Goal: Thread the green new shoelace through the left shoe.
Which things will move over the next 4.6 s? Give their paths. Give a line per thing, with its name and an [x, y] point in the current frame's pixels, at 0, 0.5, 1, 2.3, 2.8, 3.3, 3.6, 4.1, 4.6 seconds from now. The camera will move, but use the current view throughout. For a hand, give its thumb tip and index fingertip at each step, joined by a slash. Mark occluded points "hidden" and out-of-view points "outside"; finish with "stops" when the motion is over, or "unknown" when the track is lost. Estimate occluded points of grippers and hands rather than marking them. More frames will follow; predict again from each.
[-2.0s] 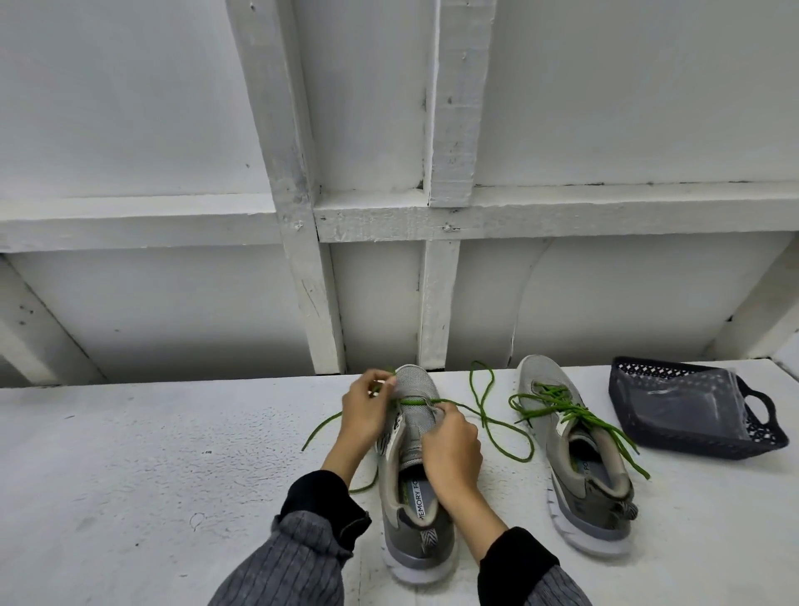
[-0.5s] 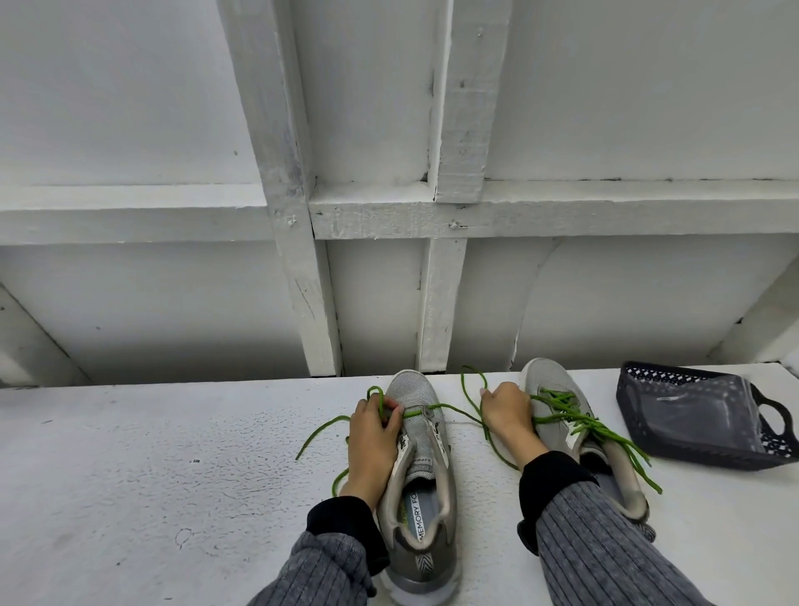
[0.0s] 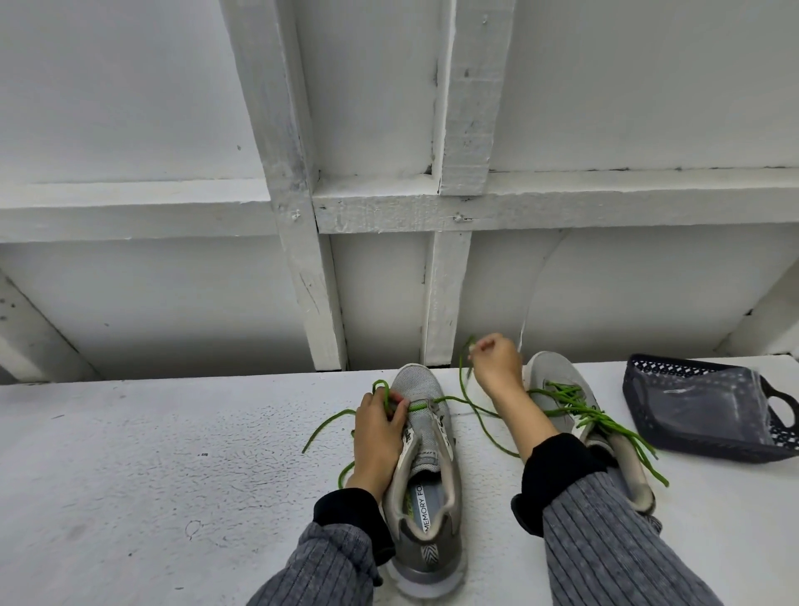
green shoelace: [431, 401] [425, 403] [391, 405] [422, 404] [425, 402] [429, 406] [427, 408] [439, 387] [442, 394]
left hand: [404, 398]/[402, 403] [398, 408]/[385, 395] [295, 430]/[295, 427] [429, 381]/[423, 370] [425, 372]/[428, 371] [427, 394]/[423, 380] [427, 393]/[421, 383] [408, 378]/[414, 401] [431, 370]/[424, 395]
right hand: [476, 348]/[472, 347] [454, 384]/[449, 390] [414, 410]/[408, 406] [448, 389]/[463, 396] [442, 399]/[457, 407] [452, 393]/[448, 383] [440, 391]/[437, 387] [501, 359]/[500, 359] [471, 361]/[462, 332]

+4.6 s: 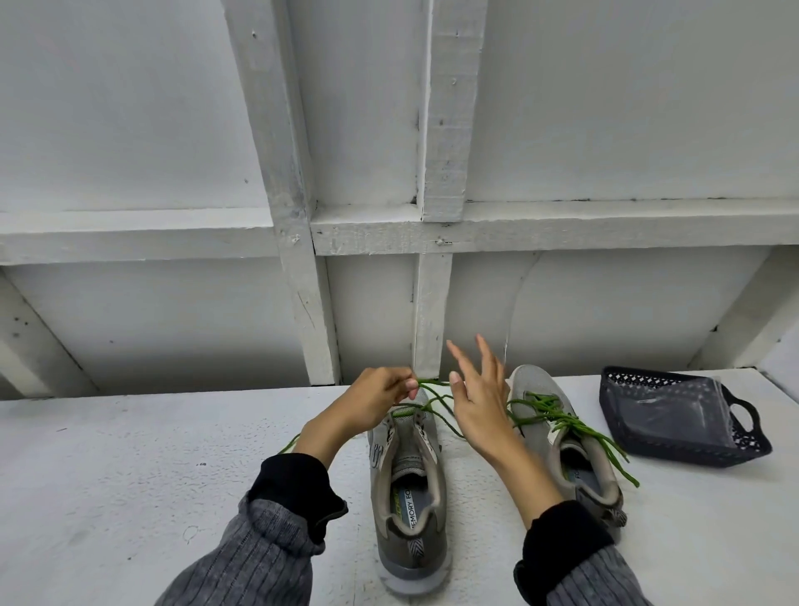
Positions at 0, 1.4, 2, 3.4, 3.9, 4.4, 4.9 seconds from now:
green shoelace: [427, 400] [435, 357] [428, 372] [416, 340] [408, 317] [411, 324] [409, 332]
left hand: [417, 378]/[410, 401] [393, 354]/[392, 376] [407, 361]/[403, 383] [403, 315]/[404, 336] [384, 259]/[396, 274] [395, 261]/[406, 276] [396, 267]/[407, 286]
right hand: [453, 370]/[445, 343] [522, 342]/[512, 363] [447, 353]/[451, 387] [412, 418]/[424, 396] [414, 419]/[425, 396] [414, 415]/[428, 395] [401, 421]/[406, 397]

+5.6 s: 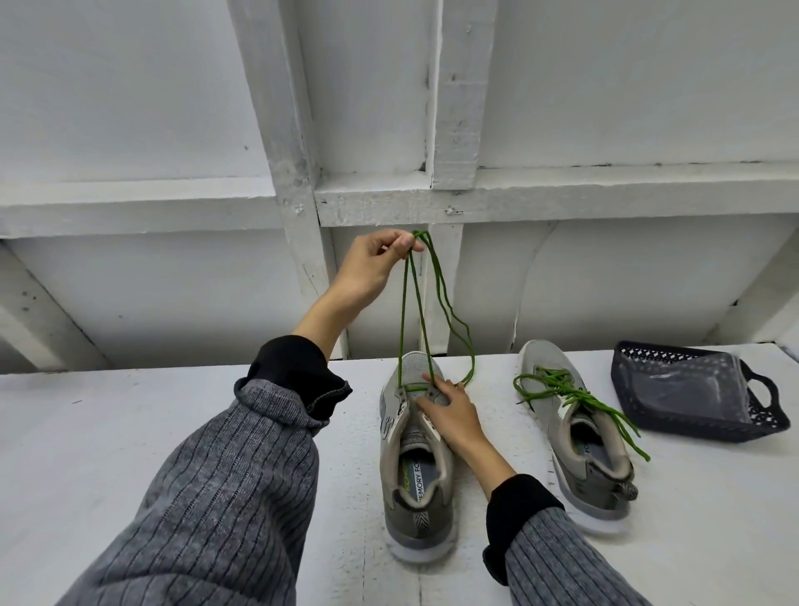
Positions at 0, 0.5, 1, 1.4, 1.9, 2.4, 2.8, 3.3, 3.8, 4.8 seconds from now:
green shoelace: [422, 306] [418, 357] [426, 384] [421, 384] [404, 380] [403, 360] [406, 370] [413, 374] [407, 375] [421, 387]
left hand: [412, 233]/[425, 247] [393, 315]/[402, 328] [304, 325]/[324, 324] [337, 321]/[351, 331] [388, 348]/[398, 356] [374, 337]/[381, 337] [310, 358]/[306, 350] [382, 341]/[388, 357] [347, 360]/[349, 349] [412, 388]/[414, 385]
right hand: [413, 397]/[420, 371] [425, 391]/[426, 379] [518, 330]/[513, 335] [487, 389]/[507, 380] [416, 375]/[408, 345] [398, 366]/[403, 375] [453, 345]/[445, 359] [445, 353]/[450, 359] [452, 369]/[448, 371] [435, 389]/[444, 402]

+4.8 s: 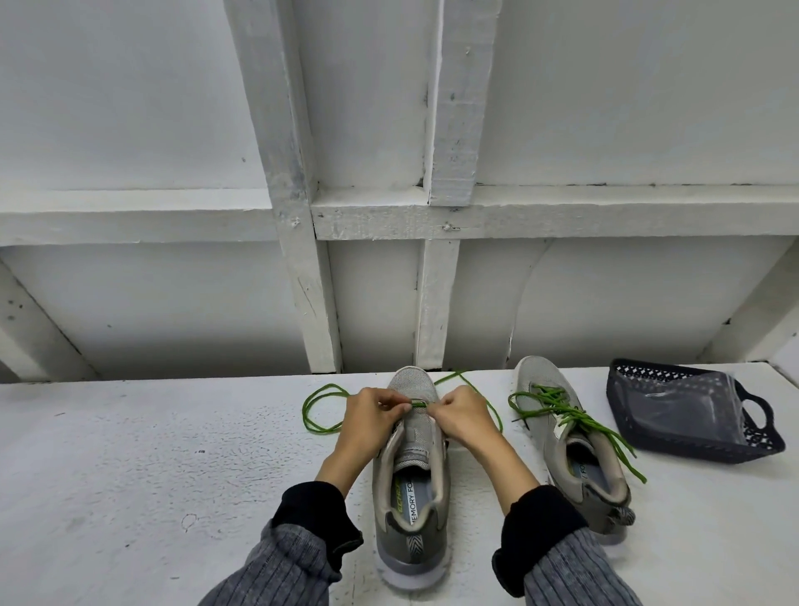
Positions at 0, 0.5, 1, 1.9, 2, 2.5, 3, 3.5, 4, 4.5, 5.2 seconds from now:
green shoelace: [416, 404] [425, 407] [423, 405] [416, 406] [416, 406] [451, 409] [450, 409] [443, 409] [451, 416] [461, 422] [455, 428]
left hand: [407, 405]/[409, 401] [423, 408]/[423, 406] [425, 410]/[426, 408] [414, 409]/[400, 395] [413, 408]/[399, 396] [414, 407]/[400, 396] [413, 407]/[399, 395] [405, 408]/[394, 392] stops
right hand: [430, 406]/[439, 420] [445, 413]/[432, 413] [435, 408]/[430, 405] [435, 412]/[431, 411] [435, 410]/[436, 416] [460, 342]/[459, 351] [447, 363]/[443, 374] [432, 408]/[438, 417] [452, 421]/[458, 433] [492, 383]/[484, 389] [492, 393]/[486, 386]

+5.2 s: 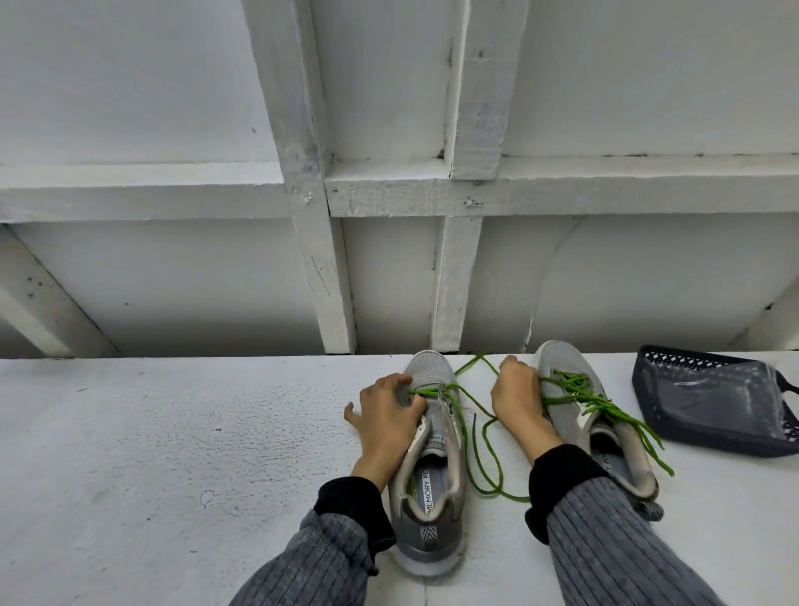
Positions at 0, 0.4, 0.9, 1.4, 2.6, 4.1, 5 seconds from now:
green shoelace: [472, 412] [488, 401] [469, 394] [467, 390] [471, 396] [490, 403] [492, 406]
left hand: [420, 393]/[415, 376] [451, 349]/[450, 321] [379, 325]/[386, 349] [425, 346]/[417, 374] [426, 381]/[433, 374] [400, 392]/[403, 402] [407, 390]/[405, 396]
right hand: [512, 378]/[506, 371] [470, 321]/[465, 320] [536, 364]/[529, 358] [485, 340]/[477, 362] [466, 362]/[466, 373] [413, 392]/[415, 395] [411, 391]/[410, 391]

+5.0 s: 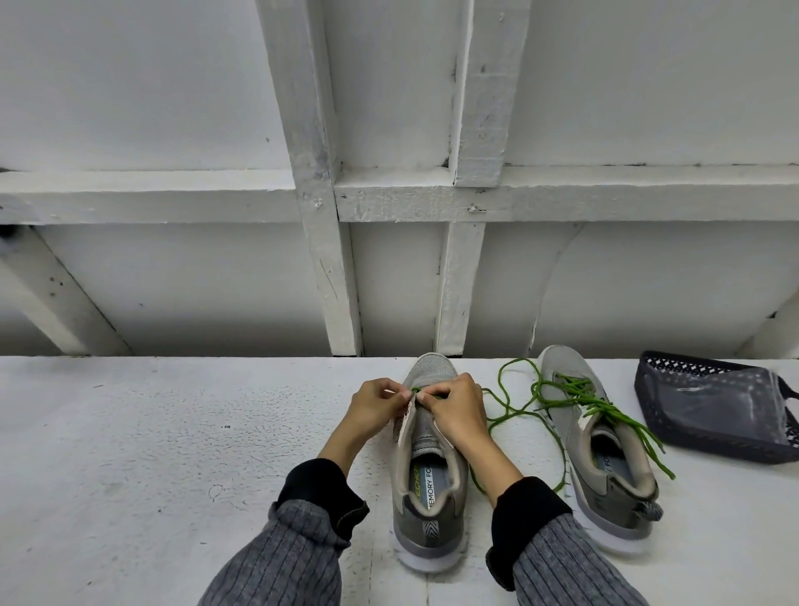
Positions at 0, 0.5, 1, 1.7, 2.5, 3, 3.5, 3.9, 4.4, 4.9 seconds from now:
green shoelace: [493, 407] [456, 397] [460, 399] [442, 394] [428, 396] [429, 395] [425, 395] [418, 395] [417, 396] [444, 397]
left hand: [410, 391]/[408, 397] [341, 342]/[350, 345] [405, 390]/[403, 399] [403, 392]/[407, 383] [398, 395]/[405, 395] [392, 391]/[394, 402] [341, 382]/[344, 386] [309, 387]/[294, 407] [372, 364]/[369, 357] [438, 403]/[441, 401]
right hand: [413, 392]/[413, 393] [436, 404]/[458, 395] [430, 404]/[456, 408] [429, 403]/[456, 407] [436, 399]/[455, 402] [465, 403]/[458, 402] [452, 384]/[452, 383] [432, 403]/[436, 383] [425, 417]/[450, 385] [476, 411]/[463, 408]

